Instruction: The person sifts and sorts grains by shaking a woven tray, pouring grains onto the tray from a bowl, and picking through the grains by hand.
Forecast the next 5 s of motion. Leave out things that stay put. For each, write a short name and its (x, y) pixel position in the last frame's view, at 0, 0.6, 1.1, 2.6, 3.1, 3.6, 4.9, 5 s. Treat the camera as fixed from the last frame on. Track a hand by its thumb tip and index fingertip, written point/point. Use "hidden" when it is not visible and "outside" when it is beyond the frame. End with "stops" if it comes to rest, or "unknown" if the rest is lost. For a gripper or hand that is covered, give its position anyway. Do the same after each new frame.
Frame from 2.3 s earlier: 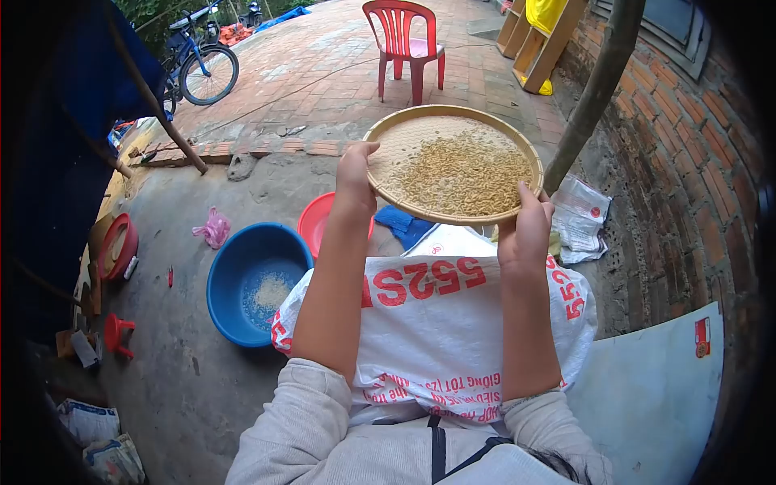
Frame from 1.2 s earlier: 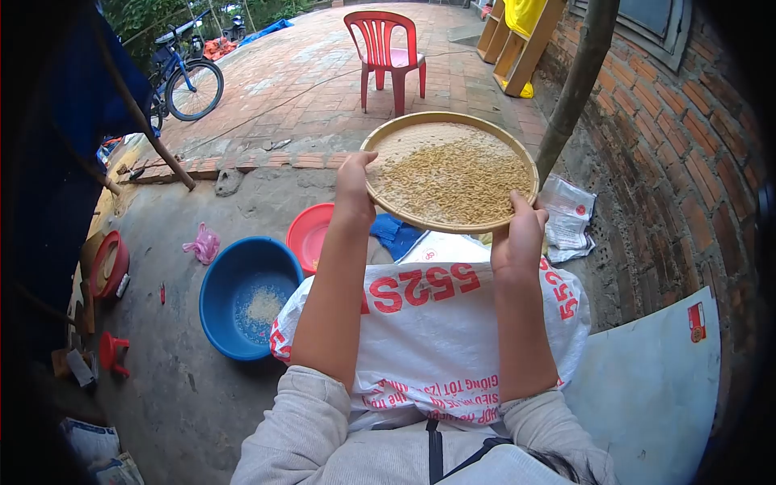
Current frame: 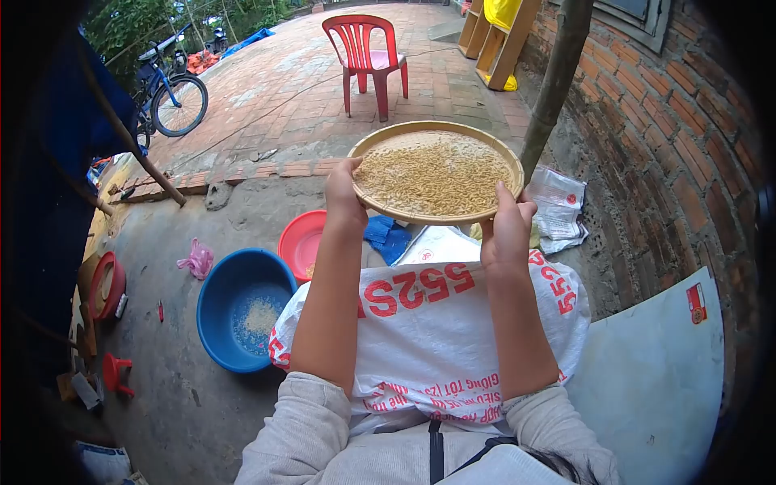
round woven bamboo tray: (435, 172) (456, 170) (451, 170) (576, 350) (569, 300) (398, 171) (398, 274) (398, 271)
left hand: (368, 158)/(370, 158) (389, 161)/(387, 163) (382, 161)/(378, 162) (567, 263)/(568, 269) (516, 225)/(523, 224) (308, 158)/(316, 164) (362, 265)/(362, 262) (362, 262)/(360, 259)
right hand: (510, 184)/(515, 185) (525, 180)/(525, 179) (527, 182)/(528, 181) (630, 407)/(629, 387) (645, 336)/(642, 316) (471, 141)/(462, 145) (425, 283)/(414, 260) (424, 285)/(414, 262)

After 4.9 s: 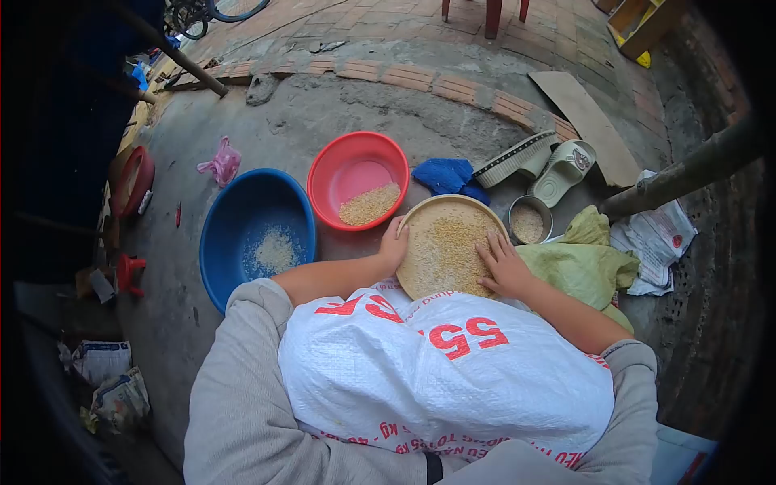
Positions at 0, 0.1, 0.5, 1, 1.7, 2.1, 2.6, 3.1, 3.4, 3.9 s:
round woven bamboo tray: (452, 249) (454, 244) (451, 229) (428, 209) stops
left hand: (409, 227)/(411, 219) (410, 221)/(410, 214) (405, 204)/(404, 198) (383, 200)/(377, 195) (443, 188)/(440, 163) (451, 226)/(454, 211) (471, 227)/(466, 223) (455, 219)/(459, 207) (454, 225)/(463, 208) (459, 247)/(468, 235)
right hand: (480, 280)/(479, 244) (479, 282)/(477, 247) (483, 259)/(476, 225) (485, 266)/(479, 242) (490, 224)/(496, 220) (463, 203)/(454, 217) (459, 208)/(443, 217) (464, 202)/(471, 207) (528, 197)/(534, 207) (520, 195)/(530, 204)

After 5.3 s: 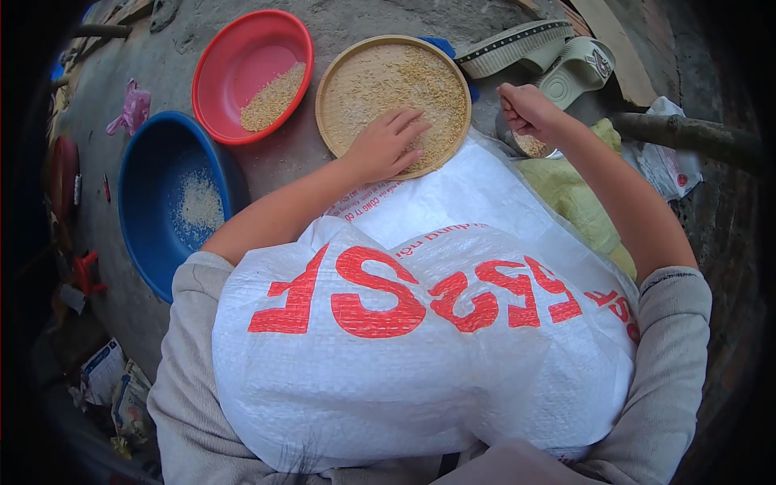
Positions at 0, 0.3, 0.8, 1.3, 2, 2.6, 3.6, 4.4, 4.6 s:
left hand: (420, 147)/(424, 130) (409, 158)/(417, 147) (435, 95)/(427, 105) (442, 102)/(434, 100) (436, 95)/(431, 57) (411, 151)/(429, 142) (404, 125)/(404, 88) (415, 149)/(408, 141) (428, 105)/(415, 106)
right hand: (499, 91)/(511, 106) (536, 109)/(543, 123) (438, 102)/(426, 123) (408, 86)/(402, 97) (531, 100)/(538, 106) (463, 120)/(460, 142) (539, 105)/(538, 119) (466, 123)/(462, 134) (439, 122)/(423, 145)

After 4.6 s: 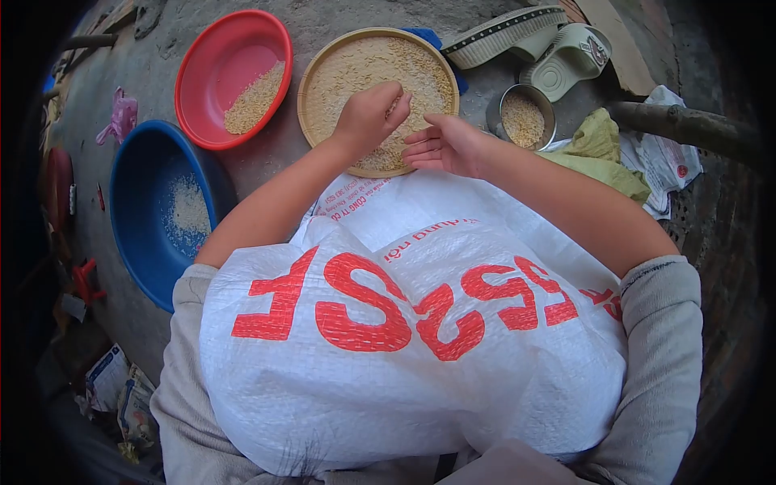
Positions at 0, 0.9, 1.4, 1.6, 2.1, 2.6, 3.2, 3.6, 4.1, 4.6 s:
left hand: (410, 100)/(397, 102) (388, 88)/(387, 88) (392, 127)/(397, 93) (402, 115)/(403, 77) (449, 108)/(450, 77) (410, 159)/(408, 151) (399, 74)/(401, 90) (406, 77)/(413, 79) (406, 74)/(410, 76) (386, 107)/(389, 76)
right hand: (424, 117)/(409, 141) (439, 104)/(459, 117) (545, 112)/(542, 118) (523, 103)/(522, 109) (479, 116)/(476, 118) (474, 131)/(473, 139) (410, 115)/(390, 133) (390, 89)/(368, 90) (403, 109)/(413, 121) (545, 97)/(562, 117)

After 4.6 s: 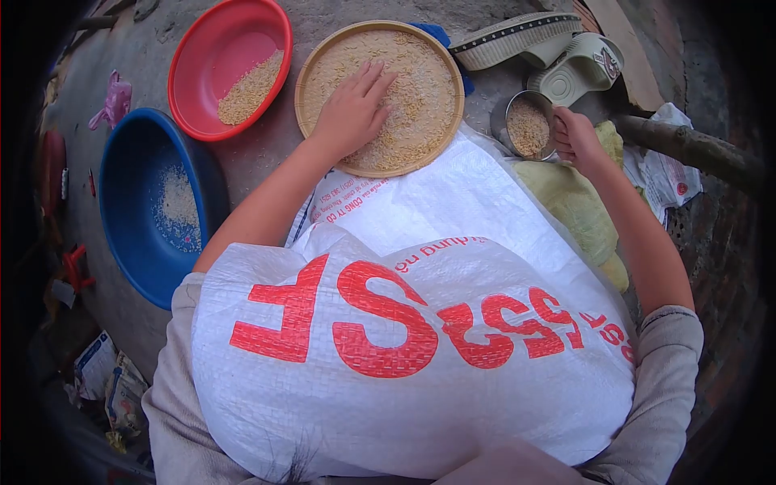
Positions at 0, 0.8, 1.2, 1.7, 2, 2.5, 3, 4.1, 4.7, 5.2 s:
left hand: (389, 105)/(394, 73) (381, 110)/(382, 71) (421, 127)/(431, 94) (406, 132)/(393, 129) (381, 59)/(367, 86) (373, 21)/(364, 70) (347, 40)/(356, 56) (388, 124)/(393, 118) (352, 88)/(361, 82) (343, 90)/(348, 85)
right hand: (554, 107)/(570, 129) (534, 86)/(523, 110) (532, 88)/(533, 97) (455, 109)/(452, 114) (397, 111)/(380, 130) (374, 86)/(353, 89) (388, 61)/(403, 87) (519, 130)/(525, 129) (404, 87)/(399, 62) (394, 134)/(387, 109)

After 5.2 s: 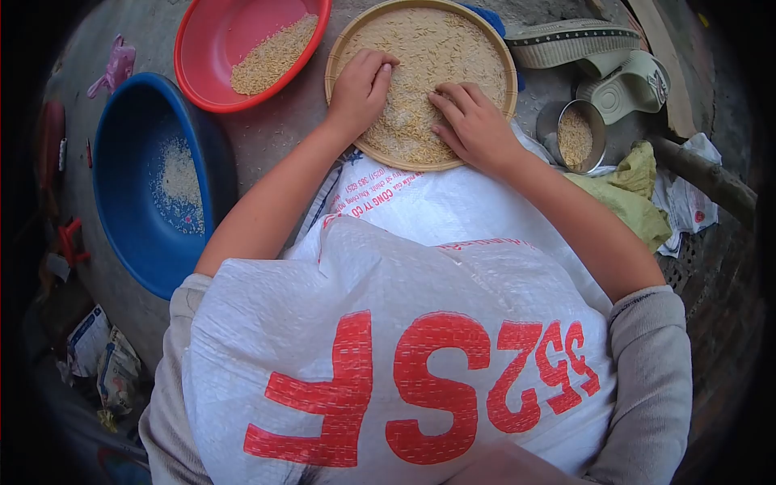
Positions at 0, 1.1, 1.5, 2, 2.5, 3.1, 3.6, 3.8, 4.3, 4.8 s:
left hand: (387, 66)/(392, 62) (385, 67)/(412, 79) (378, 72)/(401, 78) (370, 68)/(394, 75) (373, 67)/(392, 72) (383, 64)/(405, 73) (377, 66)/(405, 78) (379, 65)/(405, 79) (382, 67)/(405, 80) (408, 71)/(429, 73)
right hand: (441, 125)/(436, 96) (435, 117)/(430, 109) (430, 120)/(423, 100) (436, 127)/(427, 118) (449, 120)/(434, 99) (441, 94)/(433, 85) (449, 145)/(467, 116) (443, 155)/(456, 132) (448, 151)/(443, 140) (437, 93)/(427, 74)

